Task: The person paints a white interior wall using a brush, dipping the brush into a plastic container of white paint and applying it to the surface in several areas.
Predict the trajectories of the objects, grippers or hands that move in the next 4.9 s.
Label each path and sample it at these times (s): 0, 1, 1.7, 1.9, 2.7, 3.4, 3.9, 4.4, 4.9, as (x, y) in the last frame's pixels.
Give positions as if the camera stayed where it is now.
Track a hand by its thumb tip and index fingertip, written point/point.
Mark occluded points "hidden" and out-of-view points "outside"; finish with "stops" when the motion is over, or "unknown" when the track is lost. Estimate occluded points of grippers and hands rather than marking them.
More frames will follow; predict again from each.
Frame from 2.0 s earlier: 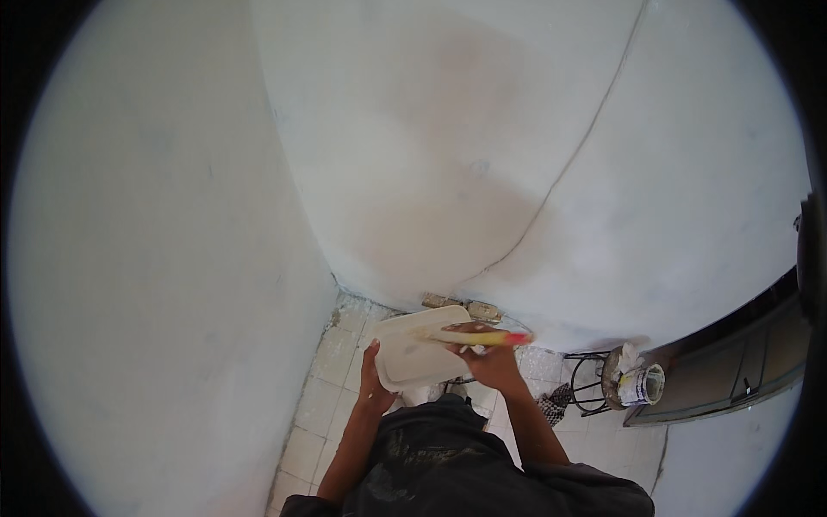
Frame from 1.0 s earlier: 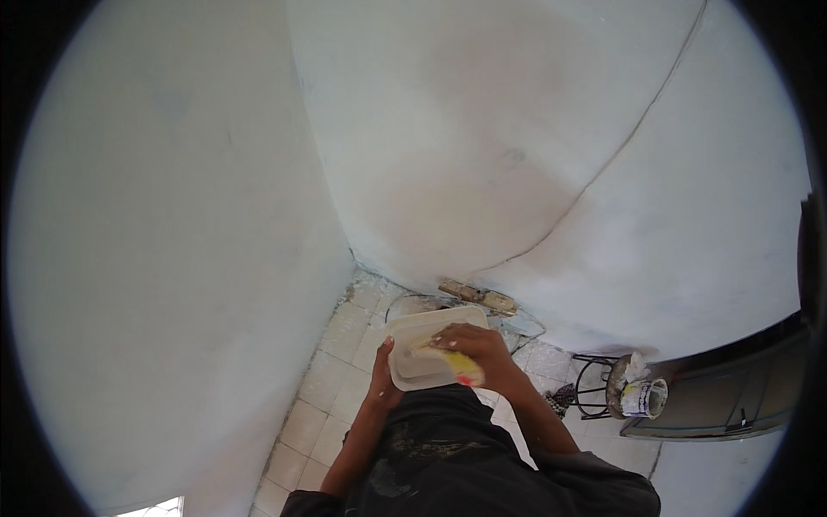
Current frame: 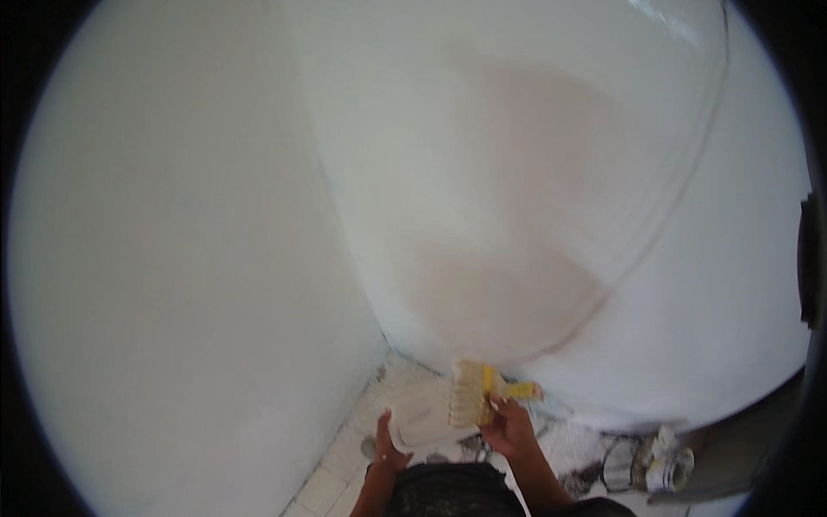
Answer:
yellow-handled paint brush: (486, 392) outside outside (325, 161) (298, 74) (329, 47) (314, 135) hidden hidden
white plastic paint container: (430, 414) (342, 385) (340, 383) (336, 383) (319, 395) (322, 389) (331, 383) (350, 384) (341, 388)
left hand: (387, 411)/(412, 403) (309, 384)/(331, 378) (305, 378)/(329, 373) (299, 380)/(323, 375) (285, 387)/(310, 384) (284, 382)/(309, 377) (291, 378)/(319, 375) (311, 387)/(335, 382) unknown
right hand: (494, 395)/(484, 381) (388, 4)/outside outside (342, 135)/(334, 131) (320, 73)/(326, 69) (336, 61)/(348, 55) (344, 115)/(323, 104) unknown

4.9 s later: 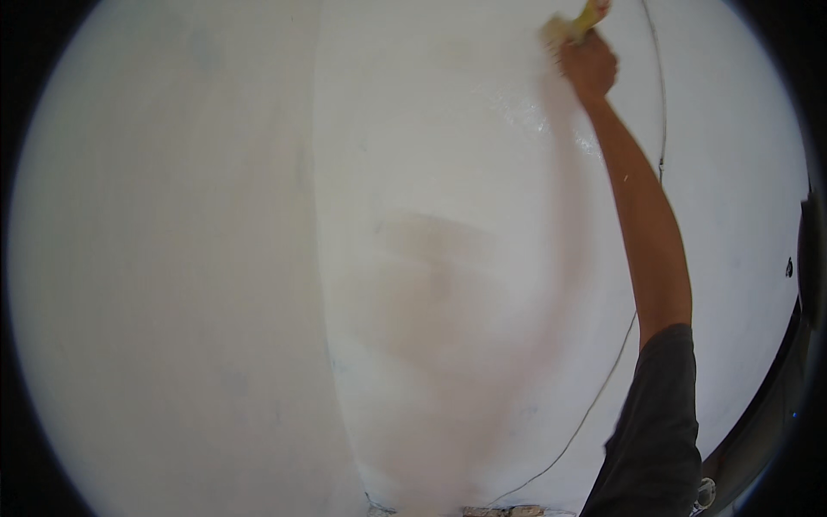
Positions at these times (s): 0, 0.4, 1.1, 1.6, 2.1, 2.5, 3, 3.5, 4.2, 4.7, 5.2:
yellow-handled paint brush: (574, 28) (385, 231) (421, 404) (550, 238) (461, 472) (480, 474) (455, 502) outside outside (463, 506) outside
white plastic paint container: outside outside outside outside outside outside (447, 502) (435, 511) outside outside outside
right hand: (560, 39)/(571, 39) (431, 219)/(409, 202) (435, 404)/(424, 395) (547, 258)/(551, 241) (469, 473)/(466, 465) (486, 473)/(479, 466) (458, 509)/(446, 494) outside/(433, 513) outside (470, 506)/(460, 502) outside

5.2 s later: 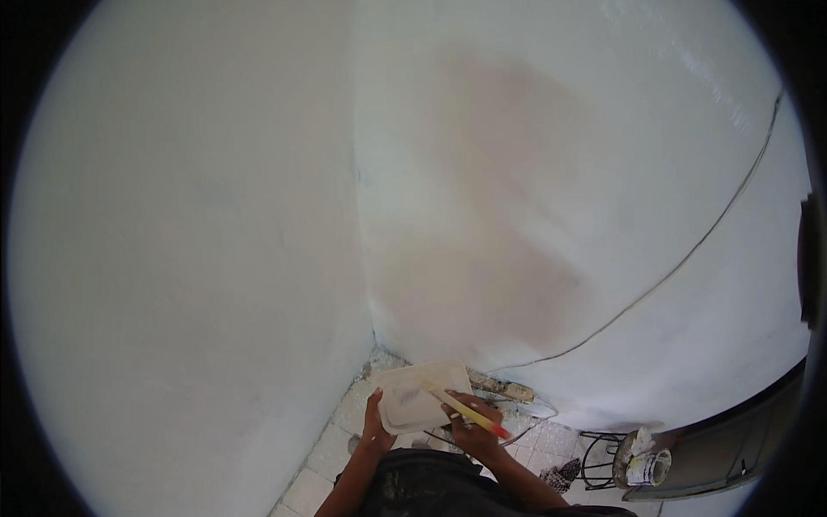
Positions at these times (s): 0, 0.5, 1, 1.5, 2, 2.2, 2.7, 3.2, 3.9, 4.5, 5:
yellow-handled paint brush: (456, 405) (466, 391) (482, 377) (528, 361) (570, 385) (550, 390) (525, 389) (485, 406) (377, 511) hidden outside
white plastic paint container: (421, 397) (420, 398) (434, 386) (492, 377) (523, 409) (504, 411) (485, 432) (462, 460) outside outside outside
left hand: (378, 390)/(401, 384) (380, 389)/(400, 381) (411, 390)/(422, 381) (471, 382)/(475, 373) (499, 415)/(506, 403) (482, 422)/(488, 409) (462, 448)/(465, 430) (433, 490)/(439, 463) outside outside outside
right hand: (451, 406)/(455, 397) (455, 403)/(459, 390) (481, 396)/(484, 382) (532, 370)/(529, 366) (575, 388)/(567, 376) (558, 395)/(549, 380) (533, 394)/(529, 392) (498, 412)/(479, 403) (389, 516)/(373, 497) unknown

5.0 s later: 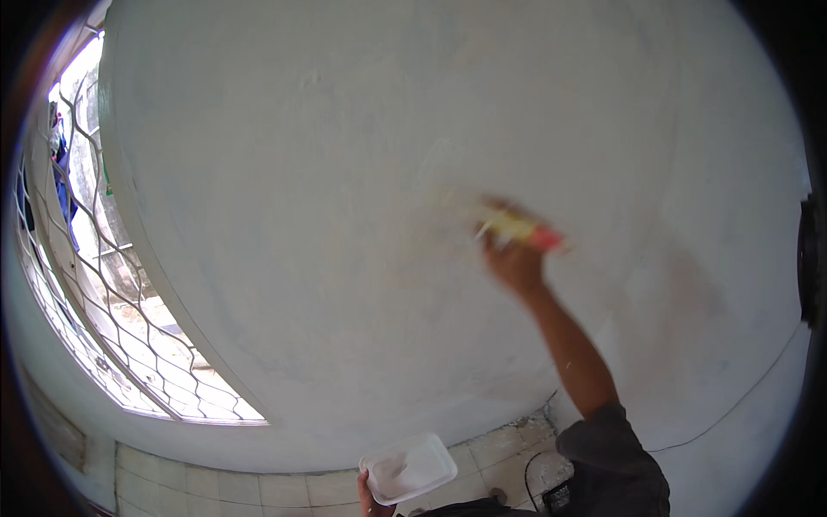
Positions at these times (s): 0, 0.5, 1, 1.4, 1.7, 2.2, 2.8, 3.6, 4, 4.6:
yellow-handled paint brush: (499, 222) (393, 364) (419, 306) (514, 124) (429, 360) (448, 213) (435, 179) (462, 348) (549, 222) (486, 379)
right hand: (486, 232)/(487, 208) (397, 352)/(389, 342) (428, 306)/(420, 293) (494, 151)/(491, 118) (434, 353)/(424, 346) (446, 228)/(445, 214) (437, 190)/(429, 172) (468, 346)/(462, 339) (541, 236)/(538, 216) (477, 391)/(476, 381)

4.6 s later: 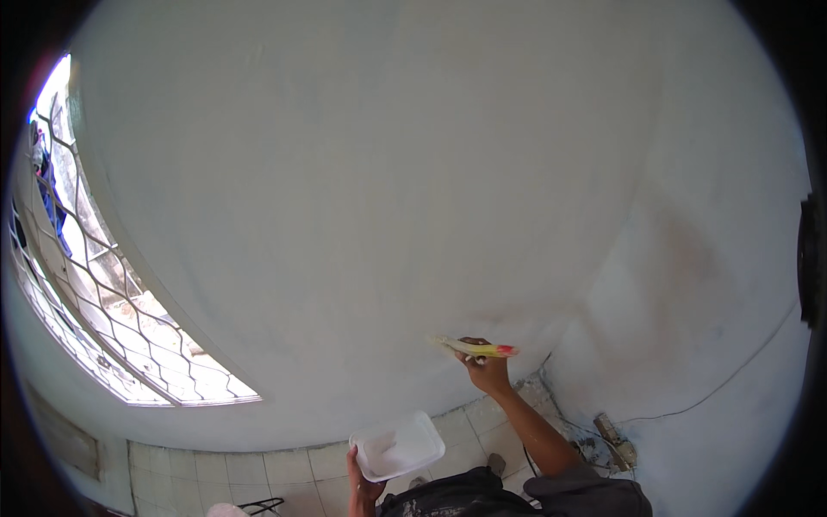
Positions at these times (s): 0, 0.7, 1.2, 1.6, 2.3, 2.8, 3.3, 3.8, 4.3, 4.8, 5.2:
yellow-handled paint brush: (468, 348) (439, 421) (472, 405) (471, 413) (477, 380) (544, 147) (504, 169) (457, 290) (473, 193) (583, 81) (511, 275)
white plastic paint container: (397, 447) (423, 417) (426, 422) (426, 420) (433, 411) (447, 409) (450, 412) (460, 406) (459, 415) (463, 417) (470, 412)
left hand: (352, 448)/(376, 436) (380, 414)/(404, 406) (383, 419)/(404, 410) (383, 416)/(405, 408) (391, 412)/(414, 400) (402, 418)/(422, 403) (407, 421)/(424, 407) (427, 416)/(435, 402) (417, 420)/(441, 411) (422, 422)/(440, 412) (431, 413)/(448, 403)
right hand: (459, 360)/(457, 350) (443, 430)/(434, 414) (463, 414)/(463, 401) (460, 418)/(462, 407) (474, 387)/(476, 375) (532, 153)/(534, 136) (502, 186)/(496, 165) (467, 271)/(457, 266) (478, 191)/(474, 180) (571, 100)/(570, 83) (516, 271)/(511, 260)

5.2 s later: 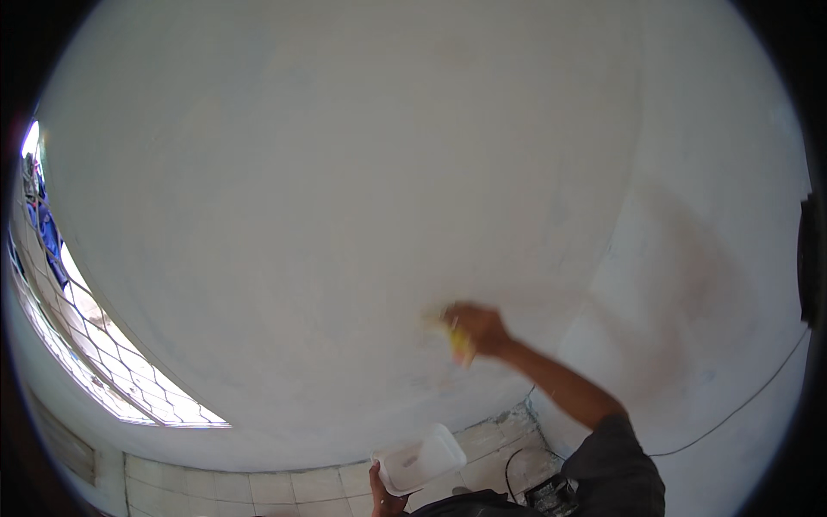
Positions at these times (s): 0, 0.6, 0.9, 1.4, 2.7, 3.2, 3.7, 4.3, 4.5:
yellow-handled paint brush: (452, 331) (454, 325) (532, 110) (436, 239) (396, 365) (387, 400) (362, 469) (392, 468) (391, 468)
white plastic paint container: (420, 460) (427, 455) (422, 459) (403, 466) (352, 468) (349, 464) (360, 475) stops
left hand: (377, 460)/(399, 449) (384, 458)/(406, 447) (379, 461)/(400, 452) (360, 469)/(383, 458) (309, 466)/(339, 456) (305, 464)/(334, 454) (320, 467)/(344, 462) stops
right hand: (459, 326)/(452, 315) (459, 313)/(448, 302) (519, 130)/(520, 108) (438, 253)/(423, 234) (403, 365)/(392, 349) (394, 400)/(382, 389) (373, 474)/(360, 461) (384, 476)/(386, 465) (392, 473)/(392, 462)

